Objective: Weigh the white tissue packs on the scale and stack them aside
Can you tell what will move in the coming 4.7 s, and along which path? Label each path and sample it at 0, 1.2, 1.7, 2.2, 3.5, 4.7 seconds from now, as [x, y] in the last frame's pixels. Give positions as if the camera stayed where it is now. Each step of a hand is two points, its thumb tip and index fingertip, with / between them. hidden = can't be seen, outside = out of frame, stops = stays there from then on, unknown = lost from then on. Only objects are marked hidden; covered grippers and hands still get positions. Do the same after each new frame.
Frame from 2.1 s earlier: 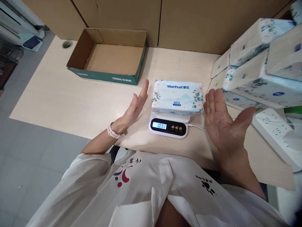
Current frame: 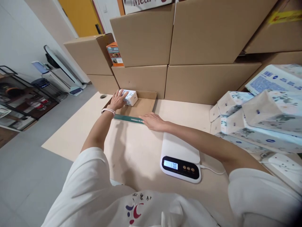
white floral tissue pack: [276, 112] [276, 111] [186, 140] stops
right hand: [143, 121]/[139, 120] outside [210, 160]/[211, 140] unknown

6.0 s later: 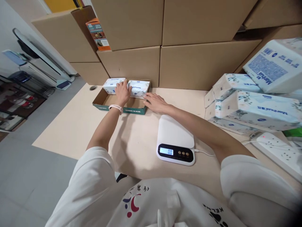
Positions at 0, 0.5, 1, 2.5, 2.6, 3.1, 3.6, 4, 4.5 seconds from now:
white floral tissue pack: [262, 110] [262, 110] [229, 109] [183, 124] stops
left hand: [135, 84]/[129, 81] [197, 85]/[205, 90] [203, 102]/[211, 95] [140, 118]/[155, 113] [141, 118]/[155, 113] [143, 119]/[158, 116] stops
right hand: [144, 101]/[142, 98] outside unknown

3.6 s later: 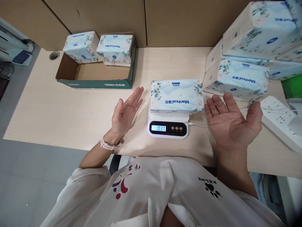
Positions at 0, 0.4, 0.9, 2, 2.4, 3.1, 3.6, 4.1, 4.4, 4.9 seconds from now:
white floral tissue pack: [176, 96] [176, 96] [176, 96] [176, 96] [176, 96] [176, 96] [89, 50] [76, 61] [83, 62] [78, 72]
left hand: [120, 96]/[144, 89] [121, 95]/[144, 90] [122, 95]/[144, 91] [122, 95]/[145, 91] [122, 96]/[145, 92] [126, 99]/[150, 92] [59, 57]/[57, 34] [99, 70]/[79, 50] [87, 50]/[79, 42] [84, 73]/[72, 69]
right hand: [265, 100]/[225, 95] [260, 99]/[224, 98] [266, 101]/[228, 97] [262, 106]/[228, 101] [268, 104]/[225, 105] [260, 109]/[218, 99] [116, 70]/[111, 32] [103, 91]/[101, 80] [136, 95]/[132, 86] [188, 106]/[184, 93]

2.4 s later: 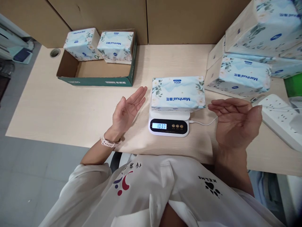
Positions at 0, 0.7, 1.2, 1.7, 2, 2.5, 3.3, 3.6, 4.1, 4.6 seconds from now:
white floral tissue pack: [178, 94] [178, 94] [93, 46] [79, 59] [85, 60] [80, 70] [78, 61] stops
white floral tissue pack: [239, 75] [239, 75] [239, 75] [239, 75] [239, 75] [239, 75] [237, 76] [207, 81] [176, 95] [176, 95]
left hand: [123, 93]/[146, 89] [127, 96]/[152, 90] [61, 52]/[58, 29] [100, 67]/[80, 47] [87, 47]/[80, 39] [85, 70]/[73, 66] [236, 53]/[234, 55] [177, 68]/[197, 67] [118, 81]/[137, 73] [113, 86]/[139, 81]
right hand: [270, 101]/[226, 102] [261, 106]/[220, 96] [118, 66]/[113, 27] [104, 88]/[102, 77] [137, 93]/[133, 84] [189, 103]/[185, 91] [276, 75]/[250, 84] [223, 111]/[217, 86] [273, 89]/[258, 69] [260, 97]/[240, 85]

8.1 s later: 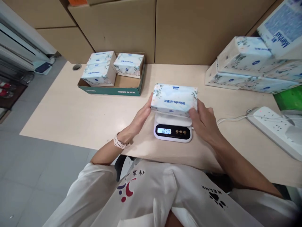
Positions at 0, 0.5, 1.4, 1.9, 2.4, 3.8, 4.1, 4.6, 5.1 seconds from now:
white floral tissue pack: [175, 100] [118, 73] [123, 72] stops
white floral tissue pack: [284, 28] [284, 28] [284, 28] [297, 19] outside [178, 102] stops
left hand: [147, 102]/[159, 91] [107, 66]/[103, 59] [173, 27]/[185, 25] [219, 22]/[232, 30] [196, 23]/[201, 43] [138, 90]/[148, 86] [139, 90]/[151, 87] [139, 90]/[153, 87] [140, 91]/[153, 88]
right hand: [191, 105]/[186, 102] [125, 74]/[130, 74] unknown

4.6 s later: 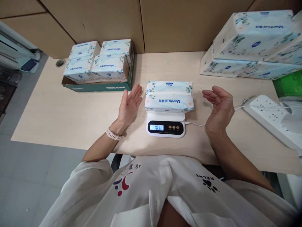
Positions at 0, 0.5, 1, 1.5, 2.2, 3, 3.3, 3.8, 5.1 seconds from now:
white floral tissue pack: [169, 96] [169, 96] [164, 97] [38, 31] [72, 38] stops
white floral tissue pack: [252, 35] [252, 35] [252, 35] [252, 35] [252, 35] [240, 32] [184, 78] [169, 96] [169, 96]
left hand: [125, 87]/[142, 82] [127, 87]/[143, 83] [147, 105]/[149, 83] [1, 30]/[18, 30] outside [221, 27]/[223, 23] [163, 95]/[162, 68] [126, 97]/[131, 78] [120, 96]/[142, 90]
right hand: [231, 96]/[212, 88] [229, 100]/[200, 97] [182, 113]/[182, 89] [134, 83]/[127, 62] [263, 47]/[290, 24] [252, 41]/[260, 30] [201, 99]/[208, 76] [227, 99]/[218, 84] [249, 109]/[225, 92]

